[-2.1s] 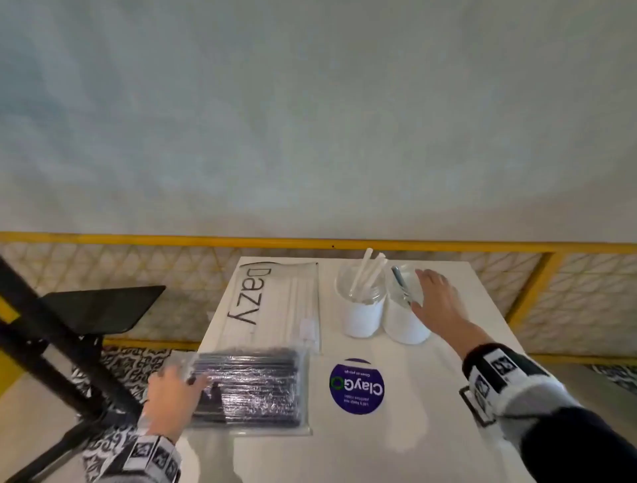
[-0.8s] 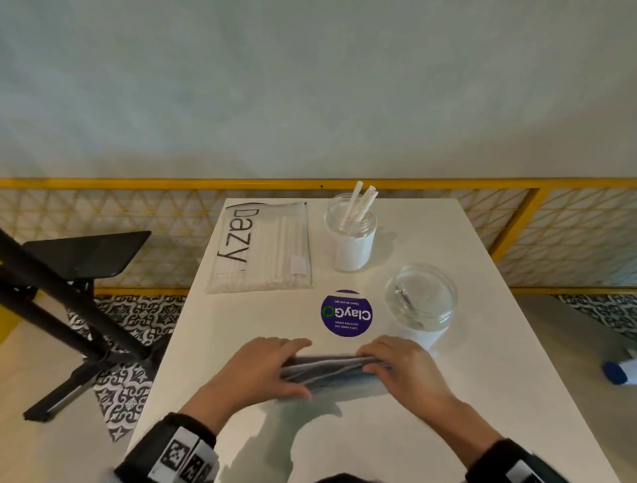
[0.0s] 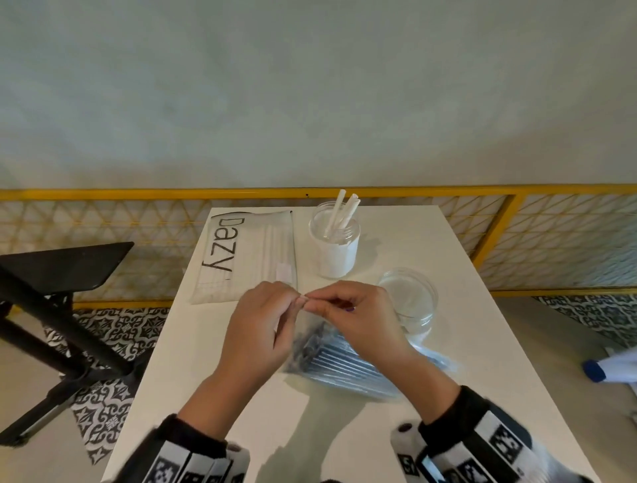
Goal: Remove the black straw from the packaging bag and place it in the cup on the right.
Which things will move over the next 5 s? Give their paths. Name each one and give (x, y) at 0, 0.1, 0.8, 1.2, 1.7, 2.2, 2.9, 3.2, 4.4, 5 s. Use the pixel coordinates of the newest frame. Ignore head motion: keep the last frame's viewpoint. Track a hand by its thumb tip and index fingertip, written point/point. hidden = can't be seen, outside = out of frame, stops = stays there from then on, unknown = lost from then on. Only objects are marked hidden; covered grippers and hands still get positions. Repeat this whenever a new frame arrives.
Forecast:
clear plastic zip bag: (353, 364) (339, 356) (342, 369) (351, 374) (351, 394) (357, 396) (355, 388) (352, 389) (352, 389) (353, 396)
bunch of wrapped black straws: hidden hidden hidden hidden hidden (337, 372) (417, 264) (395, 294) (402, 283) (402, 283)
bunch of wrapped black straws: hidden hidden hidden hidden hidden hidden hidden hidden (348, 383) (352, 361)
left hand: (297, 299)/(299, 311) (278, 295)/(283, 304) (242, 340)/(256, 338) (243, 361)/(274, 349) (289, 372)/(282, 384) (272, 378)/(292, 349) (273, 376)/(295, 349) (271, 379)/(295, 353) (280, 383)/(299, 348) (276, 381)/(299, 348)
right hand: (306, 306)/(306, 300) (318, 311)/(319, 308) (436, 354)/(436, 355) (438, 351)/(437, 343) (318, 379)/(324, 357) (325, 387)/(326, 370) (393, 252)/(402, 244) (368, 316)/(373, 275) (320, 403)/(320, 371) (340, 375)/(341, 372)

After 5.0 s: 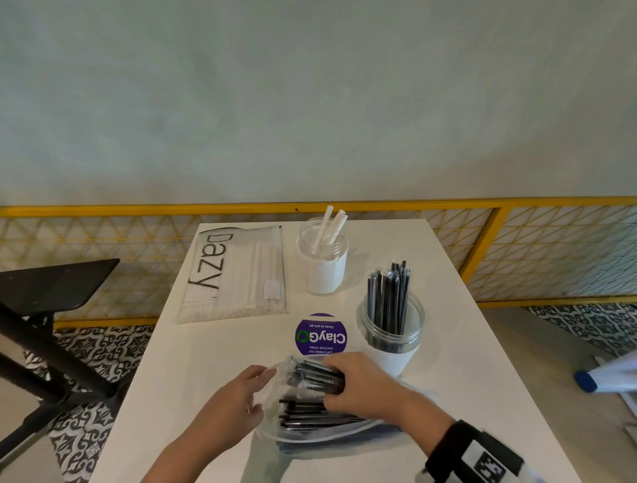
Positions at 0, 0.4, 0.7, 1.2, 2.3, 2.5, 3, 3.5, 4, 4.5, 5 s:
bunch of wrapped black straws: (338, 383) (445, 245) (401, 290) hidden hidden hidden hidden hidden hidden hidden hidden
bunch of wrapped black straws: hidden hidden hidden hidden (340, 411) (345, 410) (337, 376) (432, 257) (400, 284) (413, 264) hidden
right hand: (326, 398)/(326, 395) (412, 237)/(419, 229) (378, 292)/(393, 276) (378, 280)/(389, 246) (326, 426)/(324, 403) (330, 428)/(322, 403) (324, 386)/(327, 380) (399, 236)/(401, 241) (378, 273)/(385, 267) (389, 247)/(397, 248) (360, 277)/(357, 256)

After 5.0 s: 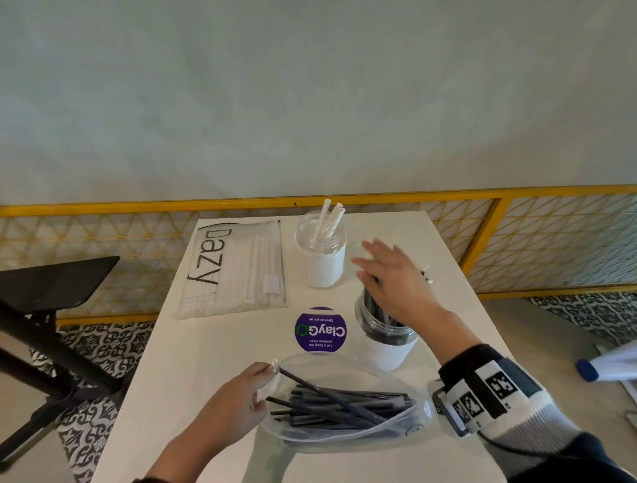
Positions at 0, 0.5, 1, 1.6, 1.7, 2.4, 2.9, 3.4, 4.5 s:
bunch of wrapped black straws: hidden hidden (337, 409) (348, 400) (348, 401) (343, 359) (415, 261) (406, 289) hidden
right hand: (357, 270)/(354, 249) (303, 401)/(304, 376) (313, 430)/(314, 395) (324, 412)/(315, 391) (327, 412)/(317, 393) (312, 367)/(319, 357) (398, 238)/(399, 239) (386, 257)/(432, 210) (322, 418)/(324, 393)

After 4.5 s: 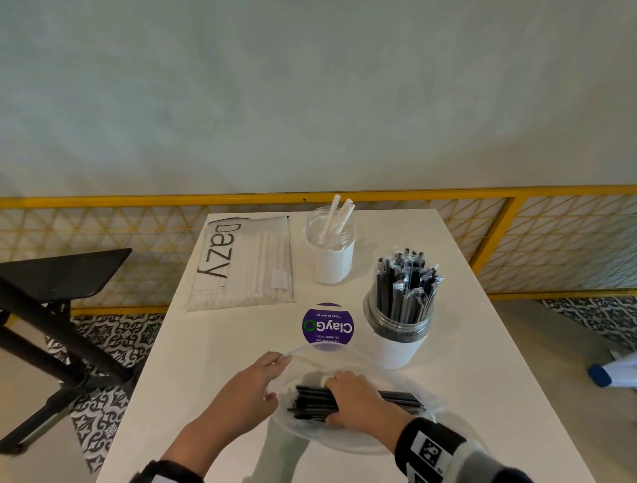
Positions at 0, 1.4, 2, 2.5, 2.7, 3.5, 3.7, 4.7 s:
clear plastic zip bag: (350, 402) (353, 398) (406, 383) (419, 375) (416, 377) (404, 406) (405, 424) (392, 418)
bunch of wrapped black straws: (350, 400) (438, 262) (414, 247) (412, 261) (404, 275) hidden hidden hidden
bunch of wrapped black straws: hidden (353, 403) (400, 389) (409, 388) (411, 392) (400, 411) (379, 407) (383, 405)
left hand: (276, 392)/(293, 354) (275, 391)/(296, 355) (342, 343)/(378, 298) (365, 328)/(382, 314) (363, 333)/(381, 314) (334, 375)/(360, 376) (325, 388)/(355, 364) (306, 394)/(338, 364)
right hand: (329, 413)/(330, 388) (407, 249)/(417, 249) (382, 234)/(392, 237) (381, 260)/(397, 243) (375, 289)/(406, 244) (378, 314)/(376, 294) (354, 389)/(360, 397) (373, 407)/(364, 399)

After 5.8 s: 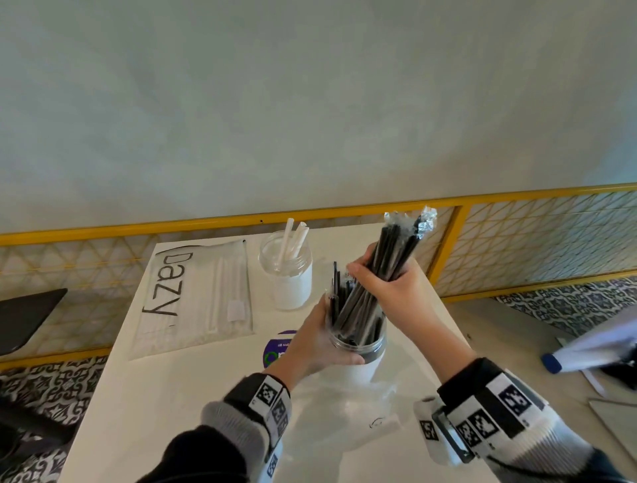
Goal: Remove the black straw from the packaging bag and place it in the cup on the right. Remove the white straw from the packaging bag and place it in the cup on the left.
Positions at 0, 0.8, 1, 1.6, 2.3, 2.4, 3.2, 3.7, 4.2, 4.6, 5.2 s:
clear plastic zip bag: (343, 413) (343, 413) (343, 413) (343, 413) (343, 413) (333, 464) outside outside (146, 469) stops
wide glass jar with white sleeve: (355, 351) (353, 357) (351, 358) (352, 359) (377, 372) (399, 381) (432, 379) stops
glass jar with white straws: (287, 273) (287, 273) (287, 273) (287, 273) (287, 273) (287, 273) (287, 273) (287, 273) (276, 274) (298, 337) outside
frosted Dazy zip bag: (195, 297) (195, 297) (195, 297) (195, 297) (195, 297) (195, 297) (195, 297) (195, 297) (190, 291) (196, 293) (204, 248)
bunch of wrapped black straws: (380, 277) (352, 301) hidden hidden hidden hidden hidden hidden hidden hidden hidden
left hand: (364, 364)/(351, 298) (363, 359)/(351, 296) (364, 361)/(345, 302) (363, 362)/(341, 302) (357, 383)/(326, 317) (332, 398)/(304, 340) outside/(228, 434) outside/(174, 441) (156, 327)/(144, 320) (183, 325)/(160, 329) (151, 309)/(131, 284)
right hand: (354, 266)/(361, 263) (319, 269)/(356, 201) (320, 282)/(313, 275) (322, 293)/(329, 265) (366, 330)/(372, 296) (388, 337)/(397, 302) outside (250, 404)/(246, 370) (279, 289)/(278, 274) (319, 384)/(309, 358) (294, 351)/(321, 303)

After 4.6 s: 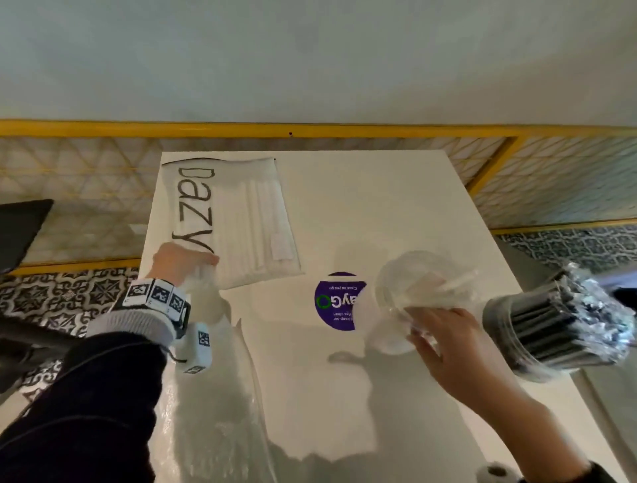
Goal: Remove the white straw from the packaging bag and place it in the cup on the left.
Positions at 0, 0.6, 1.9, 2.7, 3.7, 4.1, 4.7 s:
glass jar with white straws: (408, 302) (477, 358) stops
frosted Dazy zip bag: (229, 221) (278, 176) (484, 456) (531, 464) outside outside outside
left hand: (221, 260)/(192, 262) (220, 258)/(187, 222) outside (424, 396)/(438, 389) outside/(440, 425) outside/(333, 407) (351, 465)/(319, 402)
right hand: (413, 348)/(404, 320) (440, 333)/(464, 270) (604, 392)/(598, 399) outside outside (412, 464)/(406, 427) (345, 450)/(369, 406)

